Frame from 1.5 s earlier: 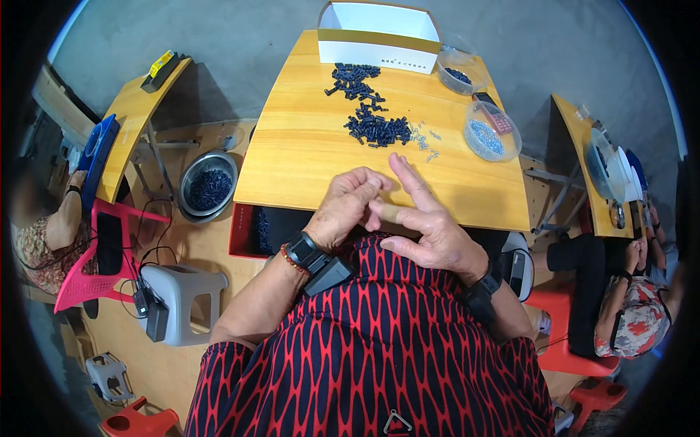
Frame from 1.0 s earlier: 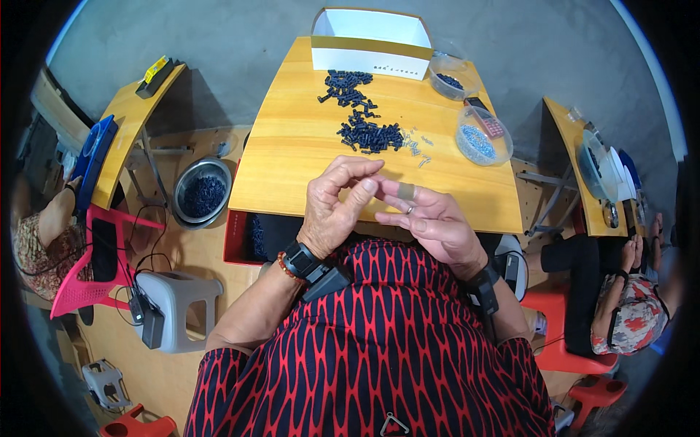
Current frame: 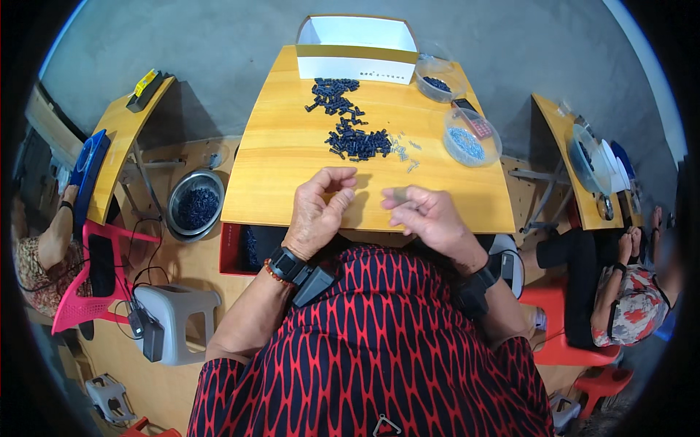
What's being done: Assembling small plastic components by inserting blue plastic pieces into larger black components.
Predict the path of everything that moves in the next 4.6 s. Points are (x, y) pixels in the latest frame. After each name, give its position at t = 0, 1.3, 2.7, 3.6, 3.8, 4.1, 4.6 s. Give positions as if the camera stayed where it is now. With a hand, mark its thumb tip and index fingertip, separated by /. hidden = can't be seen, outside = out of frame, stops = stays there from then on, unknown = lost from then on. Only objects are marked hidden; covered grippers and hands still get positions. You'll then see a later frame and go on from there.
black plastic component: hidden (368, 159) hidden (351, 180) (351, 181) (352, 182) (364, 185)
small light blue plastic insert: hidden hidden hidden hidden hidden (401, 158) (369, 184)
left hand: (351, 193)/(352, 173) (320, 161)/(328, 172) (358, 188)/(355, 188) (351, 182)/(349, 182) (352, 184)/(350, 183) (353, 186)/(351, 183) (364, 188)/(362, 186)
right hand: (394, 211)/(385, 194) (376, 161)/(375, 157) (364, 193)/(363, 188) (416, 173)/(411, 169) (413, 166)/(411, 164) (405, 163)/(403, 160) (379, 178)/(377, 171)

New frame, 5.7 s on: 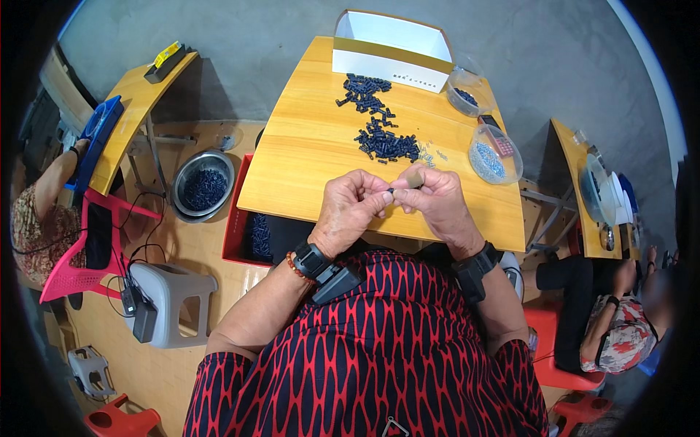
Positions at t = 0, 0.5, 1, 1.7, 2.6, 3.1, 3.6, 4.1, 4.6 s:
black plastic component: (390, 190) (391, 192) (369, 176) (375, 179) (389, 193) (388, 191) (386, 188) (388, 190) hidden
black plastic component: (383, 161) (383, 161) (383, 161) (392, 178) (393, 189) (392, 187) (390, 185) (390, 188) hidden
left hand: (390, 194)/(387, 191) (389, 195)/(387, 194) (370, 181)/(367, 178) (374, 183)/(372, 180) (388, 195)/(387, 192) (388, 196)/(387, 194) (382, 190)/(385, 190) (379, 190)/(388, 195) (384, 196)/(385, 204)
right hand: (397, 192)/(395, 189) (398, 194)/(397, 194) (395, 167)/(394, 167) (397, 181)/(399, 183) (398, 195)/(403, 189) (401, 198)/(396, 193) (395, 196)/(393, 180) (388, 204)/(396, 191) (392, 208)/(403, 203)

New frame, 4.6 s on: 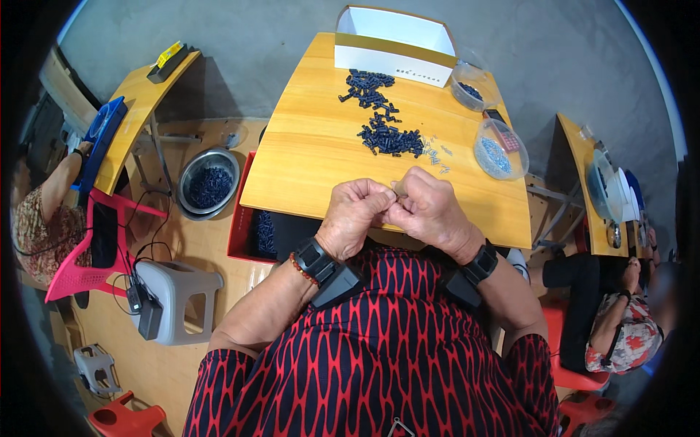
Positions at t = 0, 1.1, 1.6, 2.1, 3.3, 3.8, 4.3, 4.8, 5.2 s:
black plastic component: hidden hidden hidden (422, 157) (389, 175) (380, 172) (374, 169) (376, 171) (383, 176)
left hand: (388, 192)/(388, 200) (301, 140)/(299, 140) (223, 179)/(226, 186) (240, 189)/(243, 193) (385, 180)/(382, 182) (381, 177)/(377, 179) (373, 173)/(372, 174) (375, 174)/(373, 175) (382, 179)/(380, 177)
right hand: (395, 204)/(406, 198) (430, 159)/(427, 154) (428, 160)/(423, 154) (430, 165)/(430, 161) (400, 178)/(400, 177) (418, 175)/(418, 176) (454, 166)/(452, 161) (446, 175)/(443, 171) (429, 173)/(429, 172)

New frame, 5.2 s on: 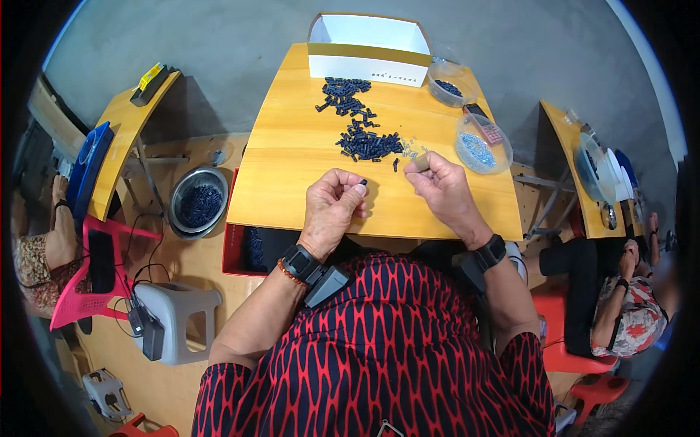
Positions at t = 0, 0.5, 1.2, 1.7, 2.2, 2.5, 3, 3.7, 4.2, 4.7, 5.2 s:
black plastic component: (363, 182) (371, 189) (375, 192) (379, 199) (376, 196) (377, 195) (370, 191) (362, 185) (374, 192) stops
black plastic component: (395, 165) (395, 165) (395, 165) (395, 165) (395, 165) (395, 165) (395, 165) (394, 162) (388, 189) (380, 187) (376, 190)
small light blue plastic insert: (406, 172) (376, 186) (378, 191) (379, 192) (380, 194) (380, 195) hidden hidden hidden hidden hidden
left hand: (362, 186)/(360, 184) (369, 192)/(370, 189) (374, 195)/(373, 193) (376, 200)/(374, 201) (374, 198)/(370, 199) (374, 196)/(373, 197) (384, 212)/(383, 215) (360, 188)/(359, 188) (370, 196)/(369, 194) (370, 197)/(372, 194) (370, 198)/(374, 196)
right hand: (409, 175)/(409, 174) (383, 183)/(379, 177) (382, 188)/(379, 184) (384, 195)/(386, 194) (384, 192)/(382, 190) (387, 195)/(384, 192) (390, 217)/(389, 215) (398, 171)/(406, 169) (394, 191)/(390, 184) (394, 185)/(389, 177) (389, 187)/(384, 181)

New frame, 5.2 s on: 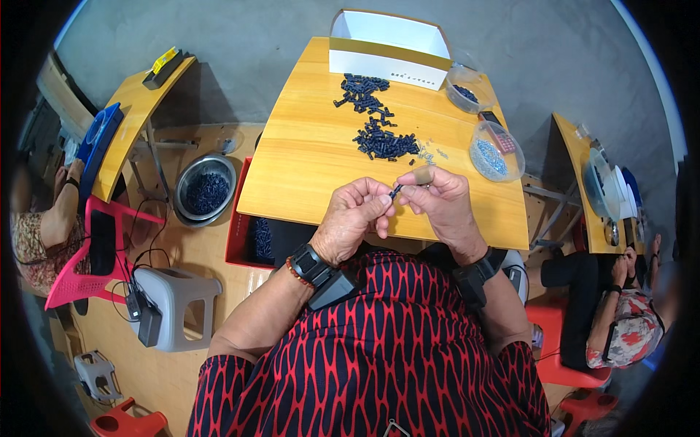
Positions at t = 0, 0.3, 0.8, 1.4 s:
right hand: (406, 187)/(401, 181) (403, 189)/(399, 183) (401, 197)/(399, 197) (399, 202)/(398, 188)

